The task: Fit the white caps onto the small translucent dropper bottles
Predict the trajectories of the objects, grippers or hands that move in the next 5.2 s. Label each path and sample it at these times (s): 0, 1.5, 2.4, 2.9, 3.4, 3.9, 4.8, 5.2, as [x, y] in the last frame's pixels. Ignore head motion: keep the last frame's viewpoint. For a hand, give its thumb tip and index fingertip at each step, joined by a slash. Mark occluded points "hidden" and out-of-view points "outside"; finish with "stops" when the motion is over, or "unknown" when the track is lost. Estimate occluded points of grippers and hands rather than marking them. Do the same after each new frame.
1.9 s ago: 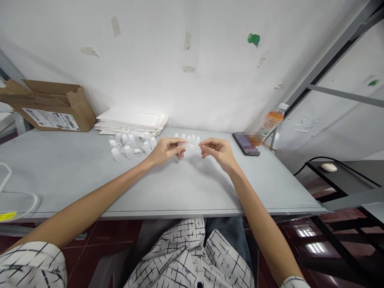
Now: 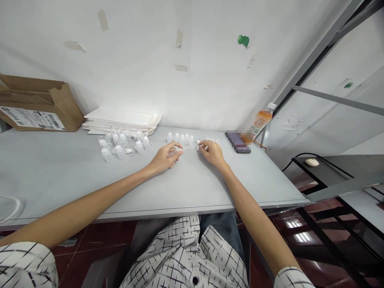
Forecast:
left hand: [184, 152]/[183, 150] [185, 158]/[183, 152] [183, 160]/[184, 152] [183, 159]/[182, 156] [185, 159]/[182, 155] [185, 155]/[186, 151] [184, 152]/[185, 150] [184, 151]/[181, 159]
right hand: [202, 148]/[198, 146] [188, 151]/[189, 153] [184, 153]/[189, 162] [181, 155]/[185, 157] [181, 152]/[187, 159] [187, 144]/[192, 157] stops

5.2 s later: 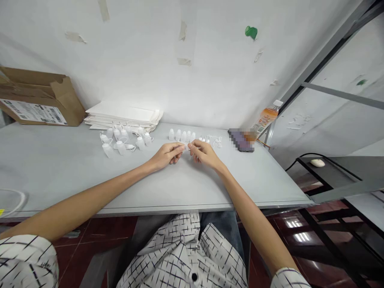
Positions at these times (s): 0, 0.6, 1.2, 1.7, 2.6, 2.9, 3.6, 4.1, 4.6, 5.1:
small white cap: [189, 146] [189, 147] [189, 150] [189, 149] [188, 149] [190, 146] [180, 149] [180, 148] [185, 146] [184, 145]
left hand: [186, 148]/[183, 156] [187, 149]/[182, 158] [189, 153]/[187, 156] [188, 151]/[184, 158] [188, 153]/[188, 156] [188, 152]/[188, 149] [180, 153]/[182, 147] [180, 154]/[179, 148] [186, 151]/[186, 149] [183, 147]/[185, 150]
right hand: [188, 144]/[192, 154] [189, 143]/[195, 155] [188, 144]/[196, 156] [187, 147]/[197, 156] [187, 145]/[197, 156] [191, 140]/[196, 153] [182, 153]/[181, 151] [187, 145]/[188, 148] [190, 142]/[192, 146] [190, 144]/[188, 144]

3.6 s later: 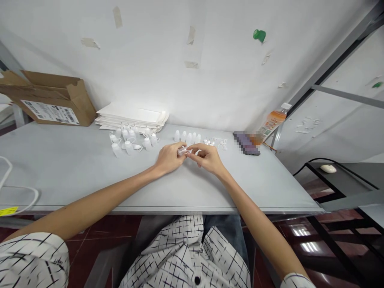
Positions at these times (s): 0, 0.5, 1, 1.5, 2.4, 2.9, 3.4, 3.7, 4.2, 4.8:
right hand: [188, 155]/[187, 153] [193, 147]/[194, 150] [196, 144]/[198, 148] [196, 146]/[194, 146] [195, 145]/[193, 148] [193, 147]/[192, 150] [191, 150]/[191, 155] [192, 150]/[192, 154] [194, 146]/[194, 149] [192, 149]/[195, 153]

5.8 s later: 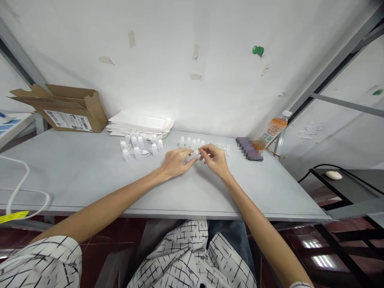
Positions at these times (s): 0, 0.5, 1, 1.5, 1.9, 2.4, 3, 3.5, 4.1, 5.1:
small translucent dropper bottle: [193, 157] [173, 150] [161, 151] [161, 148] stops
small white cap: [197, 153] [176, 145] [162, 145] [161, 143] stops
small translucent dropper bottle: [202, 143] [202, 143] [202, 143] [202, 143] [202, 143] [203, 145] [192, 153] [188, 159] [198, 158] [208, 158]
left hand: [196, 158]/[193, 155] [151, 109]/[151, 124] [148, 108]/[148, 124] [168, 122]/[162, 137] [193, 158]/[185, 167] [193, 159]/[185, 168] [194, 160]/[192, 151] [190, 161]/[191, 157] [199, 161]/[198, 162] [206, 160]/[208, 159]
right hand: [201, 150]/[200, 153] [176, 140]/[175, 143] [162, 143]/[160, 145] [188, 134]/[185, 135] [219, 139]/[216, 140] [205, 146]/[203, 142] [196, 150]/[198, 150] [221, 141]/[220, 142] [226, 151]/[226, 154] [230, 147]/[225, 147]

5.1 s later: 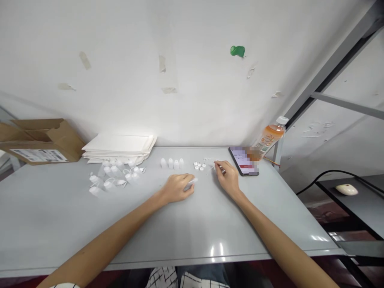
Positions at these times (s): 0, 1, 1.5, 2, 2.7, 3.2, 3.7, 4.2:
thin white plastic cap tether: [212, 167] [196, 178] [199, 173] [198, 177] [196, 182] [195, 182] stops
right hand: [217, 165]/[213, 164] [198, 180]/[196, 176] [199, 175]/[200, 173] [204, 175]/[201, 174] [195, 182]/[196, 180] [194, 185]/[196, 182] [195, 183]/[194, 180] [193, 186]/[193, 182]

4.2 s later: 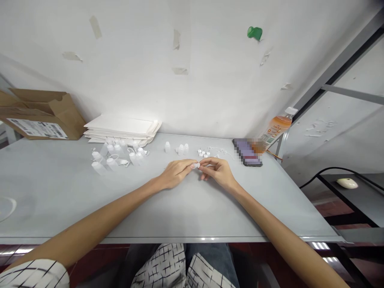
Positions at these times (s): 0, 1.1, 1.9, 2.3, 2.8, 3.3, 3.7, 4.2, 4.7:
left hand: [194, 164]/[198, 167] [196, 163]/[198, 167] [198, 165]/[193, 175] [196, 166]/[191, 174] [195, 160]/[194, 170] [192, 163]/[196, 166] [194, 166]/[198, 162] [195, 164]/[198, 159] [198, 167]/[201, 171]

